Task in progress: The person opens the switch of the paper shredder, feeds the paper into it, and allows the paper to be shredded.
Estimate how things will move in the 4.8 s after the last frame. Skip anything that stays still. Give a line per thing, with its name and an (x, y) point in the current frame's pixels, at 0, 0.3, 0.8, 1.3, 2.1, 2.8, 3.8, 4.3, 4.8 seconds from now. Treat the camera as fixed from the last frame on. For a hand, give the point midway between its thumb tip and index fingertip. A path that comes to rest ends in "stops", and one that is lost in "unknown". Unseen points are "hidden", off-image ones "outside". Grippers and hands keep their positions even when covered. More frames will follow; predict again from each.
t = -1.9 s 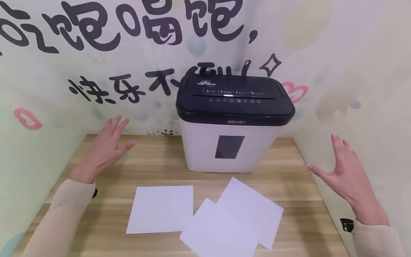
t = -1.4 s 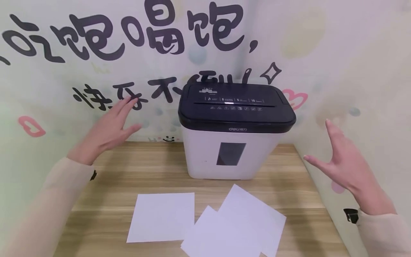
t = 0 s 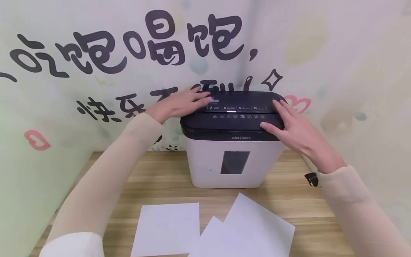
left hand: (208, 96) (209, 95) (211, 95) (212, 95) (203, 99) (178, 118) (179, 180) (208, 194) (232, 206)

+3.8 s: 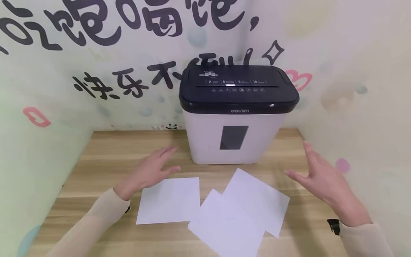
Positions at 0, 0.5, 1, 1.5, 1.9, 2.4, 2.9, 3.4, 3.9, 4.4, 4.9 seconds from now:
white paper sheet: (257, 200) (257, 200) (257, 200) (257, 200) (262, 200) (261, 200) (258, 196) (258, 182) (252, 170) (244, 138) (243, 104)
left hand: (178, 157) (207, 171) (231, 182) (245, 179) (246, 173) (245, 172) (240, 169) (229, 165) (215, 154) (199, 117) (191, 81)
right hand: (295, 156) (298, 170) (290, 185) (285, 194) (286, 203) (284, 201) (288, 192) (293, 182) (294, 164) (295, 126) (296, 88)

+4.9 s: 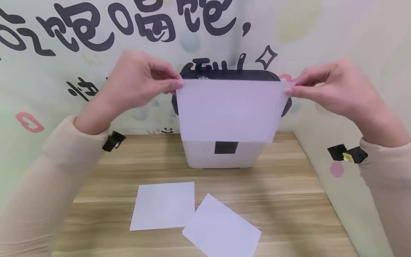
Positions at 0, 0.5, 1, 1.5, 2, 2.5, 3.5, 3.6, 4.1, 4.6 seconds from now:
white paper sheet: (231, 111) (230, 71) (230, 61) (234, 63) (235, 72) (232, 77) (231, 88) (231, 89) hidden hidden
left hand: (182, 86) (180, 43) (185, 36) (190, 38) (194, 54) (194, 63) (194, 88) (194, 89) (197, 81) (185, 86)
right hand: (287, 93) (287, 53) (281, 43) (282, 48) (278, 61) (272, 72) (265, 89) (265, 89) (267, 80) (274, 89)

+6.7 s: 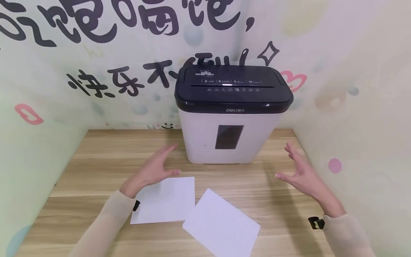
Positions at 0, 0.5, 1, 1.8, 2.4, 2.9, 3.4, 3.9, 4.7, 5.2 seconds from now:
white paper sheet: (222, 225) (222, 225) (222, 225) (222, 225) (222, 221) (222, 209) (224, 195) (224, 188) (226, 175) (226, 169)
left hand: (178, 158) (189, 169) (199, 192) (205, 200) (205, 200) (202, 197) (197, 188) (193, 183) (193, 174) (191, 169)
right hand: (280, 158) (275, 174) (260, 200) (250, 223) (249, 222) (248, 209) (256, 197) (260, 188) (265, 170) (266, 164)

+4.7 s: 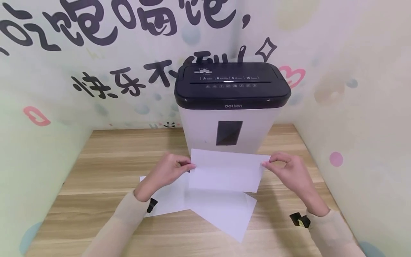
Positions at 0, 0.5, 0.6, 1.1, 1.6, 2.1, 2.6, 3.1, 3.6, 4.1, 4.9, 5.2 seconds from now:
white paper sheet: (227, 171) (227, 165) (226, 164) (228, 160) (229, 152) (230, 141) (230, 130) (233, 119) (233, 108) (235, 93) (236, 68) (235, 61)
left hand: (193, 170) (192, 165) (192, 163) (191, 160) (190, 152) (190, 143) (188, 131) (189, 122) (187, 112) (186, 97) (185, 73) (185, 67)
right hand: (264, 164) (264, 158) (264, 157) (267, 152) (269, 144) (273, 130) (276, 119) (281, 106) (282, 92) (285, 78) (289, 52) (288, 47)

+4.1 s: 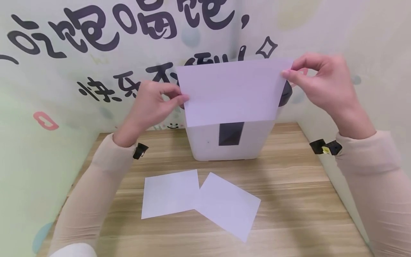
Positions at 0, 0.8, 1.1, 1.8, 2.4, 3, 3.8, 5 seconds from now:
white paper sheet: (233, 94) (233, 69) (232, 63) (230, 56) (230, 56) (230, 56) (232, 64) (232, 72)
left hand: (186, 99) (184, 76) (184, 69) (185, 61) (189, 61) (191, 60) (195, 69) (195, 80)
right hand: (284, 77) (287, 51) (286, 46) (279, 40) (275, 40) (276, 41) (273, 52) (267, 73)

